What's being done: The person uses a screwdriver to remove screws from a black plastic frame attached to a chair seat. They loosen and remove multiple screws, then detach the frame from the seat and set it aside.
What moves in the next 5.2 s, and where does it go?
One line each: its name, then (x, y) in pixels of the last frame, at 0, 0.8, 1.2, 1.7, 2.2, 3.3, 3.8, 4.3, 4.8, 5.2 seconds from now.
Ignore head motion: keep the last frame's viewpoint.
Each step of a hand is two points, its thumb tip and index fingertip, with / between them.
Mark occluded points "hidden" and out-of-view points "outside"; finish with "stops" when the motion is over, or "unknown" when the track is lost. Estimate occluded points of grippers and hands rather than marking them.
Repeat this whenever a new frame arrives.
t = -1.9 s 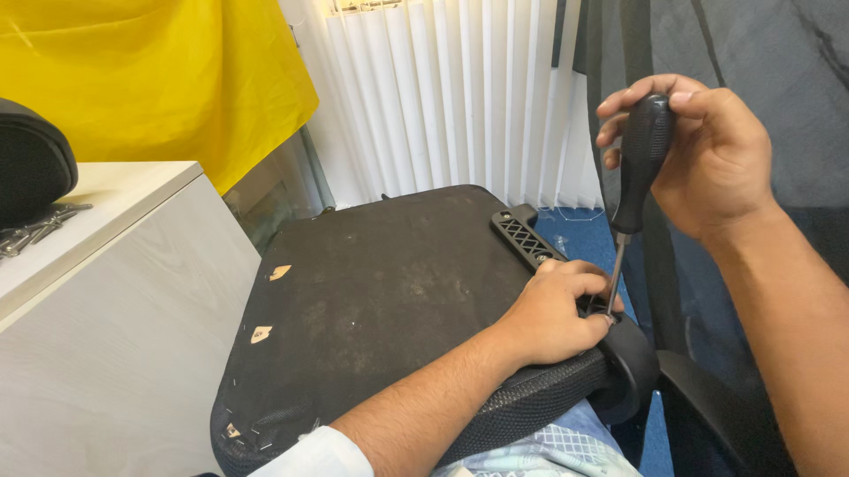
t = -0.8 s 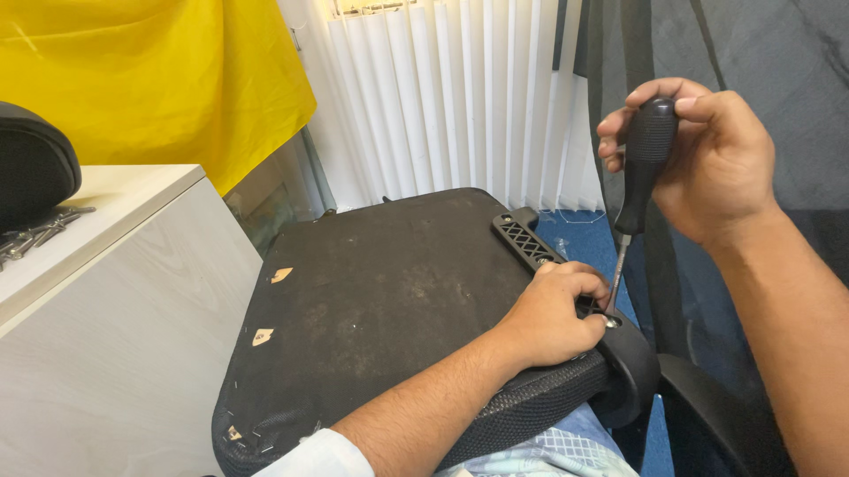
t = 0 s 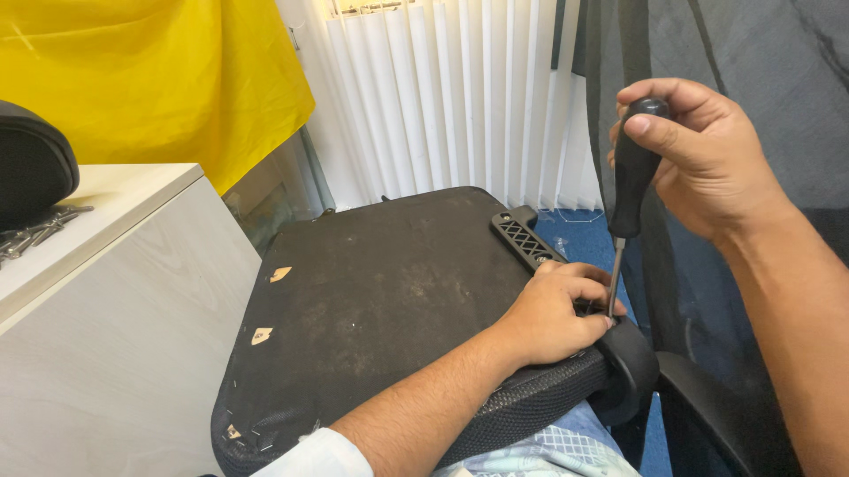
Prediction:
black-handled screwdriver: (633, 186) (689, 181) (681, 180) (667, 181) (662, 184) (647, 183) (645, 185) (641, 185) (640, 186) (651, 183)
left hand: (606, 328)/(620, 313) (611, 318)/(609, 314) (590, 311)/(608, 312) (592, 312)/(606, 313) (592, 314)/(604, 313) (596, 315)/(604, 314) (595, 316)/(606, 313) (594, 315)/(605, 315) (594, 313)/(610, 308) (594, 313)/(604, 307)
right hand: (630, 117)/(619, 97) (746, 118)/(724, 95) (732, 116)/(707, 84) (696, 109)/(692, 80) (656, 110)/(692, 82) (661, 126)/(639, 95) (643, 124)/(641, 102) (647, 128)/(640, 102) (637, 132)/(630, 101) (687, 116)/(659, 100)

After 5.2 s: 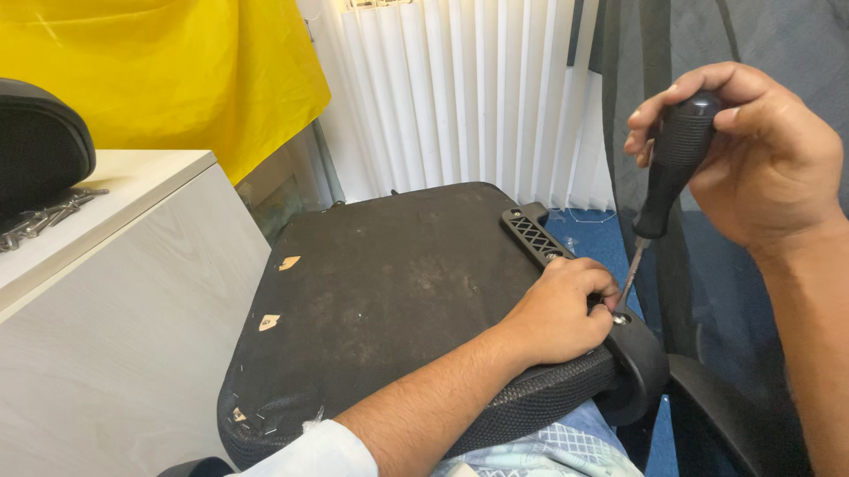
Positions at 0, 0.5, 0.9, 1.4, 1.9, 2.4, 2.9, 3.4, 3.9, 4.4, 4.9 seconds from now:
black-handled screwdriver: (666, 182) (661, 183) (655, 186) (656, 184) (655, 183) (655, 184) (653, 187) (649, 186) (665, 186) (657, 188) (662, 183)
right hand: (706, 114)/(677, 98) (684, 109)/(663, 89) (663, 132)/(651, 103) (659, 134)/(653, 97) (660, 131)/(651, 98) (663, 124)/(653, 102) (683, 126)/(653, 106) (681, 121)/(653, 104) (704, 111)/(676, 107) (691, 123)/(661, 107) (709, 104)/(663, 102)

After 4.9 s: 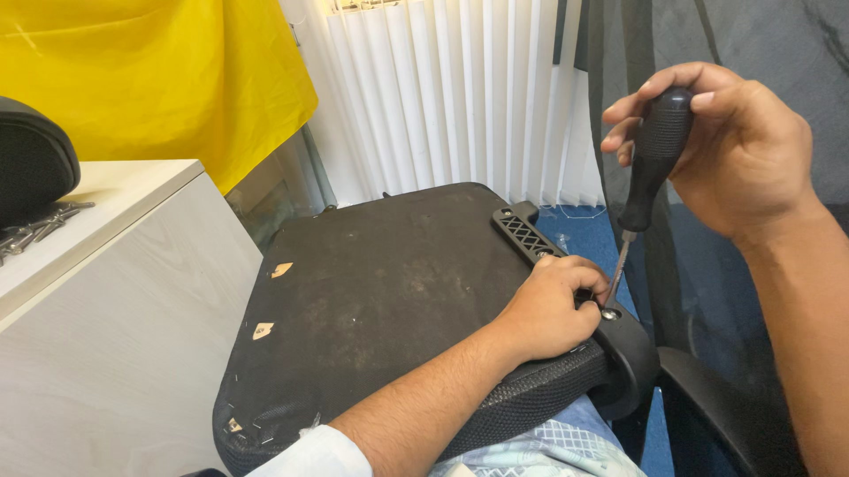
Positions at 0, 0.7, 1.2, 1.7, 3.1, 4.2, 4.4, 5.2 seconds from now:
black-handled screwdriver: (647, 178) (640, 180) (645, 180) (649, 178) (657, 179) (760, 251) (763, 253) (738, 305)
left hand: (591, 310)/(602, 306) (591, 309)/(606, 309) (592, 312)/(608, 305) (593, 310)/(607, 303) (596, 312)/(605, 312) (611, 318)/(613, 313) stops
right hand: (691, 98)/(645, 97) (649, 110)/(637, 94) (654, 93)/(631, 102) (687, 87)/(644, 87) (695, 113)/(655, 86) (829, 217)/outside (843, 220)/(843, 221) (768, 273)/(824, 247)

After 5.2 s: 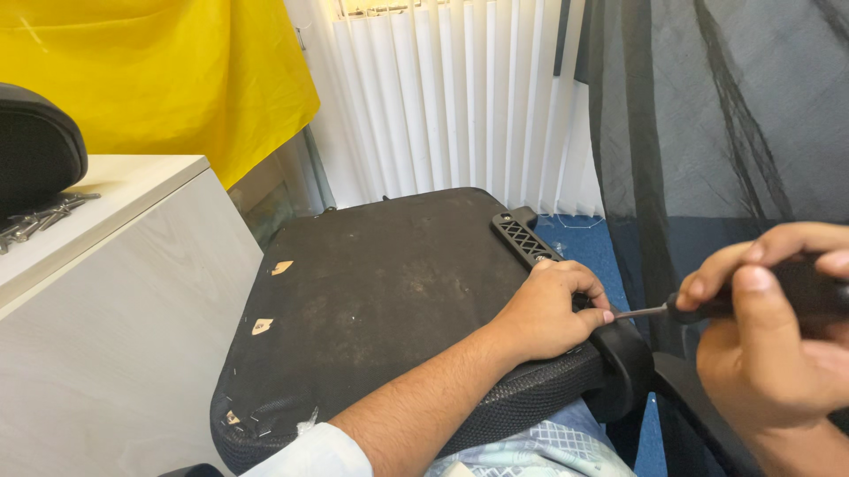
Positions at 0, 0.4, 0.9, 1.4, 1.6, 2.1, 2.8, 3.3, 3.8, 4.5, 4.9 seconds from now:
black-handled screwdriver: (723, 302) (649, 228) (654, 178) (656, 188) (649, 184) (647, 183) (608, 183) (607, 185) (604, 185) (605, 161) (583, 133)
left hand: (609, 319)/(603, 315) (605, 322)/(602, 313) (613, 318)/(605, 311) (592, 301)/(598, 301) (594, 305)/(600, 302) (593, 304)/(600, 303) (595, 308)/(597, 304) (590, 317)/(600, 312) (593, 315)/(599, 308) (594, 311)/(595, 303) (520, 256)/(518, 243)
right hand: (751, 273)/(802, 248) (640, 164)/(671, 136) (678, 96)/(671, 93) (689, 99)/(686, 99) (679, 100)/(666, 98) (678, 99)/(664, 95) (605, 116)/(596, 98) (593, 126)/(582, 104) (601, 130)/(588, 98) (615, 87)/(610, 62) (607, 67)/(602, 47)

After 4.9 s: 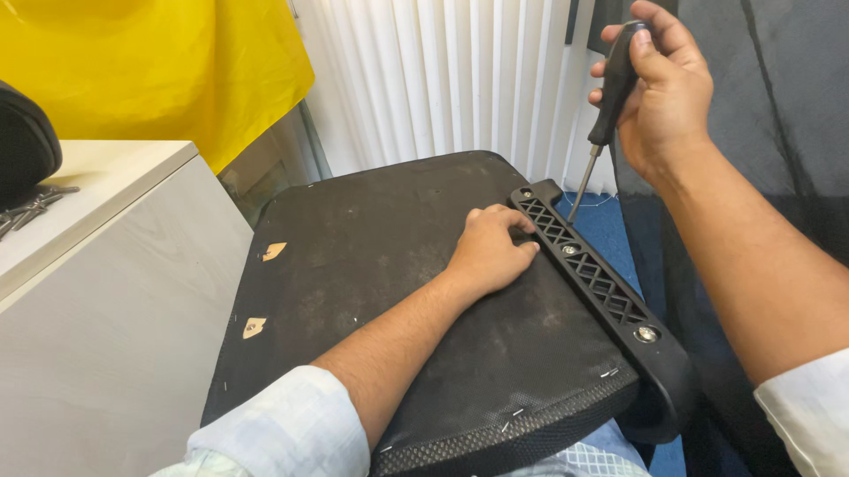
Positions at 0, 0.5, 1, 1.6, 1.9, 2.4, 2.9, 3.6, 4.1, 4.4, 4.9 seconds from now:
black-handled screwdriver: (609, 111) (564, 90) (552, 92) (549, 96) (547, 96) (543, 99) (543, 104) (532, 105) (535, 108) (551, 109) (528, 114)
left hand: (534, 248)/(530, 233) (538, 213)/(522, 194) (539, 211)/(522, 193) (541, 212)/(521, 190) (541, 210)/(526, 189) (540, 203)/(527, 186) (532, 195)/(528, 192) (524, 189)/(524, 190) (531, 184)/(534, 183) (531, 184)/(535, 187) (533, 190)/(528, 192)
right hand: (642, 35)/(637, 11) (599, 20)/(586, 2) (587, 10)/(564, 24) (562, 28)/(550, 32) (563, 28)/(548, 31) (535, 39)/(542, 41) (529, 61)/(548, 38) (521, 69)/(529, 42) (526, 71)/(533, 74) (534, 68)/(581, 88) (510, 88)/(523, 89)

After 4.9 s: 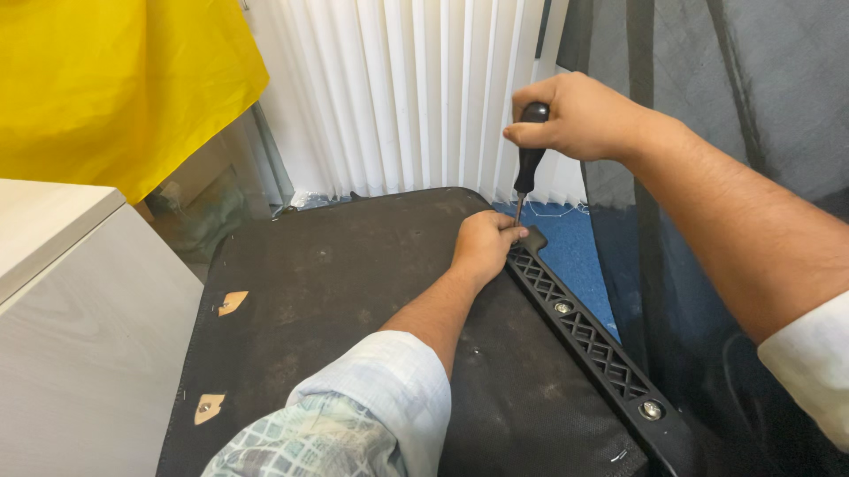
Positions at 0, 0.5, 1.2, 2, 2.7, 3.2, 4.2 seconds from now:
black-handled screwdriver: (528, 163) (534, 158) (528, 155) (523, 153) (520, 156) (528, 156) (540, 151)
left hand: (526, 232)/(520, 231) (523, 227)/(519, 224) (521, 226)/(522, 221) (521, 227)/(520, 225) (500, 229)/(511, 225) (501, 236)/(507, 231) (505, 237)/(509, 232)
right hand: (511, 136)/(522, 134) (526, 118)/(559, 112) (511, 112)/(541, 86) (506, 117)/(527, 104) (507, 131)/(528, 101) (508, 131)/(518, 89) (531, 109)/(535, 98)

